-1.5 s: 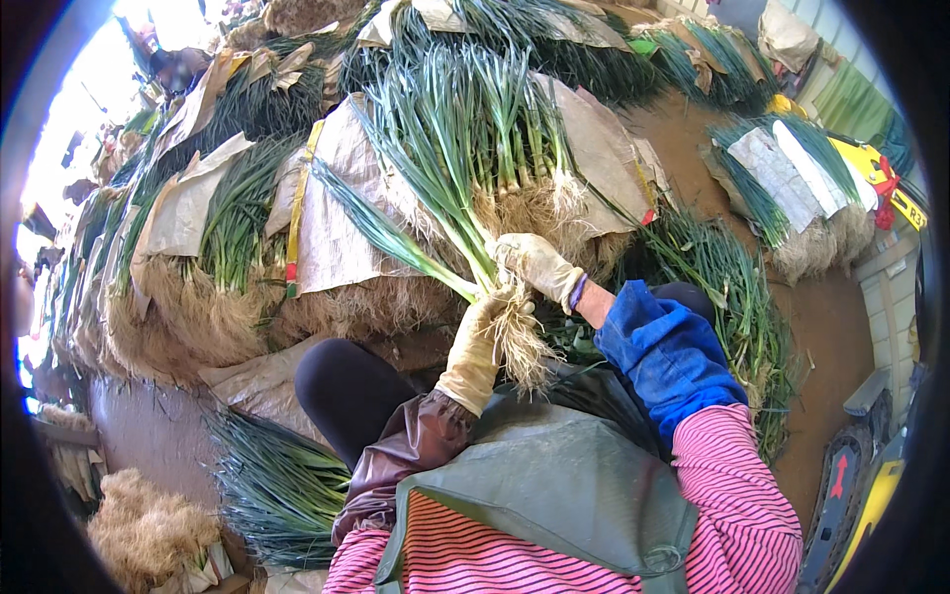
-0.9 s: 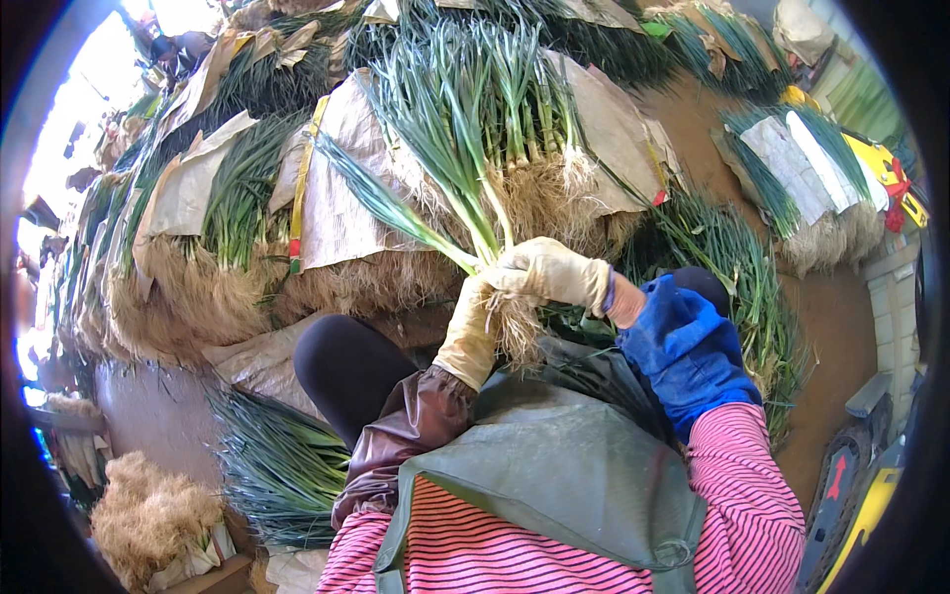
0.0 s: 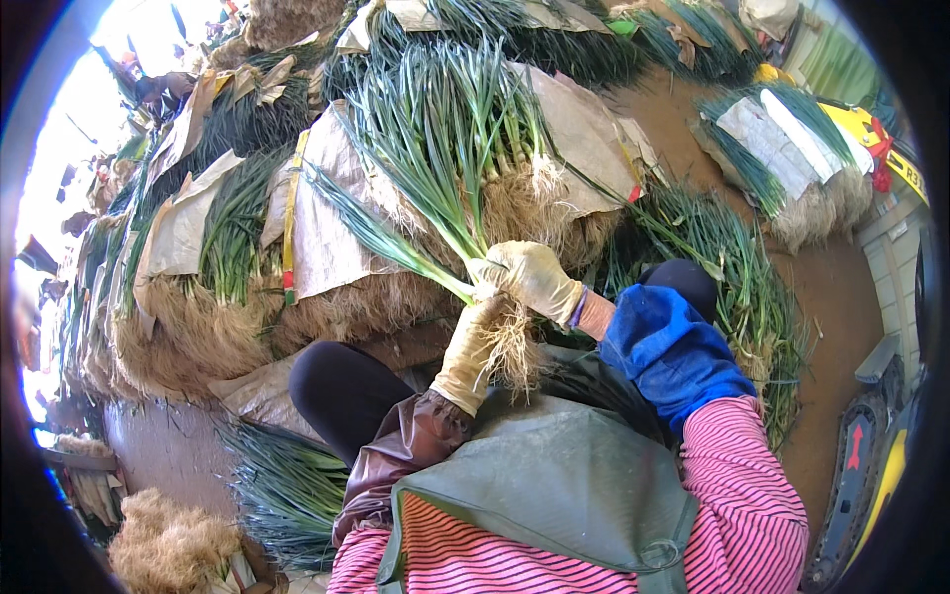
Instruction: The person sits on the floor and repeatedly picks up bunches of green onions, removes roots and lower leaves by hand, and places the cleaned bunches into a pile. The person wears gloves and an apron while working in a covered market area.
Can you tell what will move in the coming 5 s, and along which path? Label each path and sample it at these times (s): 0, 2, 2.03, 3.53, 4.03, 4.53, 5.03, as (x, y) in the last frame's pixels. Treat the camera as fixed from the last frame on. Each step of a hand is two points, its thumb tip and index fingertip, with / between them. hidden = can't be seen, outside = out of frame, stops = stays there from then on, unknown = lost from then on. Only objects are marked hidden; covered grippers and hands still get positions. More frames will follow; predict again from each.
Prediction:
bunch of green onions: (453, 230) (338, 256) (307, 263) (327, 502) (323, 523) (311, 514) (311, 514)
left hand: (498, 297)/(505, 281) (294, 328)/(286, 319) (271, 344)/(258, 331) (339, 535)/(344, 530) (327, 538)/(331, 528) (304, 556)/(307, 549) (257, 575)/(256, 559)
right hand: (478, 269)/(490, 270) (604, 86)/(570, 81) (619, 81)/(584, 74) (666, 110)/(659, 120) (698, 158)/(694, 164) (543, 115)/(526, 108) (441, 157)/(429, 155)

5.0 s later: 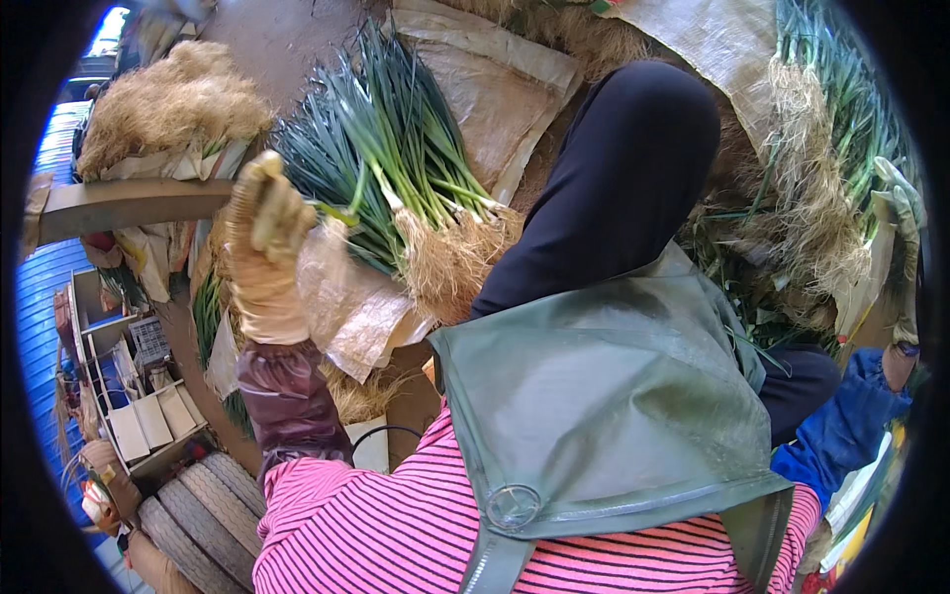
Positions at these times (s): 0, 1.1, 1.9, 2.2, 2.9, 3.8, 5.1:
yellowed onion leaf: hidden hidden (332, 108) outside hidden hidden hidden
slender green onion: hidden hidden hidden hidden hidden (862, 172) (844, 148)
left hand: (253, 180)/(277, 159) (416, 189)/(407, 185) (259, 100)/(269, 68) unknown
right hand: (899, 196)/(884, 170) (881, 205)/(870, 173) (881, 225)/(872, 198) (896, 248)/(887, 221) (878, 257)/(870, 250) (841, 226)/(845, 221) (821, 182)/(825, 184)

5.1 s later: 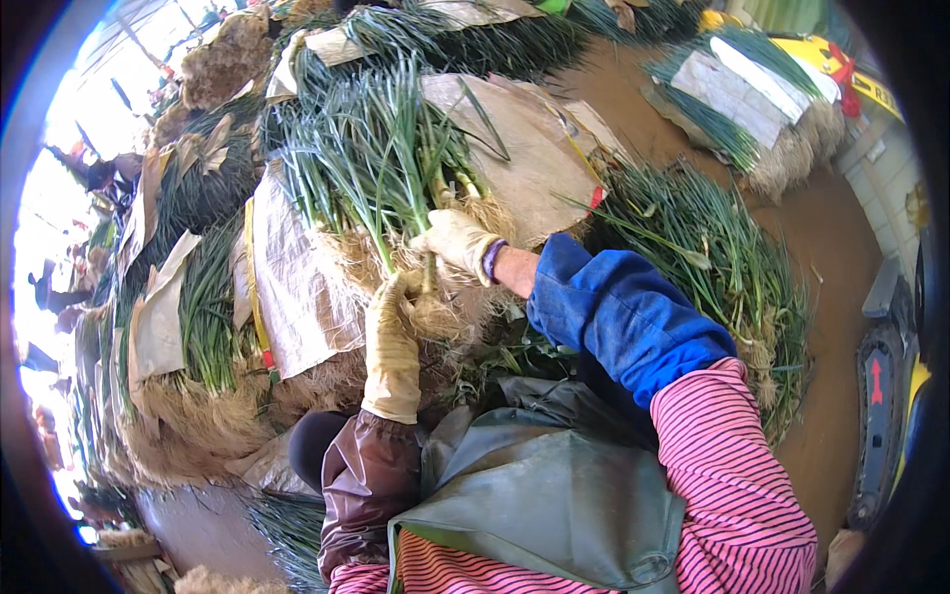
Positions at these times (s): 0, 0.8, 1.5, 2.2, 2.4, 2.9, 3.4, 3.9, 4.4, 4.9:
slender green onion: (371, 230) (378, 241) (375, 276) (404, 297) (395, 296) (346, 302) (350, 314) (360, 296) (350, 287) (349, 301)
loose dark green onion leaf: (484, 119) (504, 121) hidden hidden hidden hidden hidden hidden hidden hidden
handful of onion leaf scraps: (512, 353) (512, 353) (512, 353) (512, 353) (512, 353) (512, 353) (509, 350) (531, 347) (669, 282) (757, 303)
left hand: (398, 277)/(412, 279) (393, 289)/(430, 283) (401, 312)/(431, 302) (444, 358)/(466, 345) (411, 350)/(436, 343) (372, 346)/(382, 342) (366, 364)/(389, 351) (380, 348)/(404, 339) (377, 346)/(400, 335) (365, 352)/(381, 351)
right hand: (416, 248)/(423, 233) (506, 170)/(511, 165) (709, 259)/(716, 252) (406, 302)/(422, 316) (403, 323)/(416, 325) (484, 374)/(498, 368) (482, 394)/(465, 365) (511, 378)/(515, 372) (736, 291)/(739, 276) (768, 333)/(775, 316)

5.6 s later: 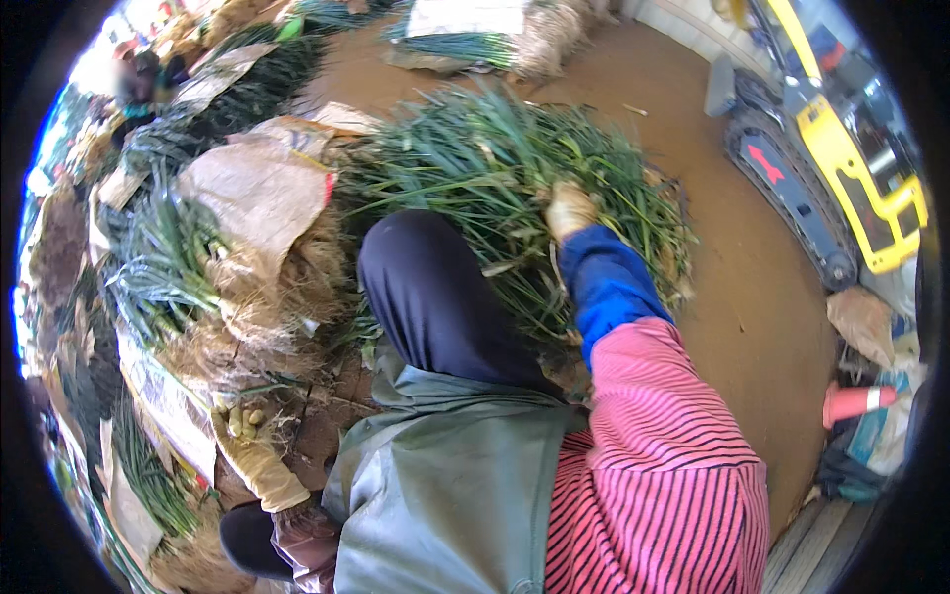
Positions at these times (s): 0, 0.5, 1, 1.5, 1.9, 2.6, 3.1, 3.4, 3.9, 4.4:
slender green onion: (172, 391) (168, 388) (184, 371) (194, 363) (199, 366) (194, 373) (190, 371) (195, 371) (210, 373) (198, 367)
green onion with straight stem: hidden hidden (194, 287) (192, 297) (196, 332) (192, 339) (191, 337) (198, 328) (208, 332) (196, 322)
green onion with splayed leaves: hidden hidden (206, 272) (208, 289) (212, 297) (192, 238) (207, 318) (214, 291) (221, 373) (484, 131)
left hand: (213, 408)/(225, 408) (214, 407)/(220, 397) (229, 373)/(240, 354) (234, 358)/(245, 340) (239, 365)/(249, 347) (236, 371)/(250, 346) (230, 376)/(247, 345) (235, 370)/(257, 347) (243, 361)/(248, 354) (240, 359)/(249, 341)
right hand: (560, 201)/(562, 191) (599, 234)/(605, 213) (213, 312)/(215, 277) (200, 296)/(205, 310) (202, 302)/(206, 308) (185, 240)/(191, 253) (204, 335)/(208, 344) (209, 314)/(221, 319) (218, 385)/(232, 391) (486, 140)/(498, 132)

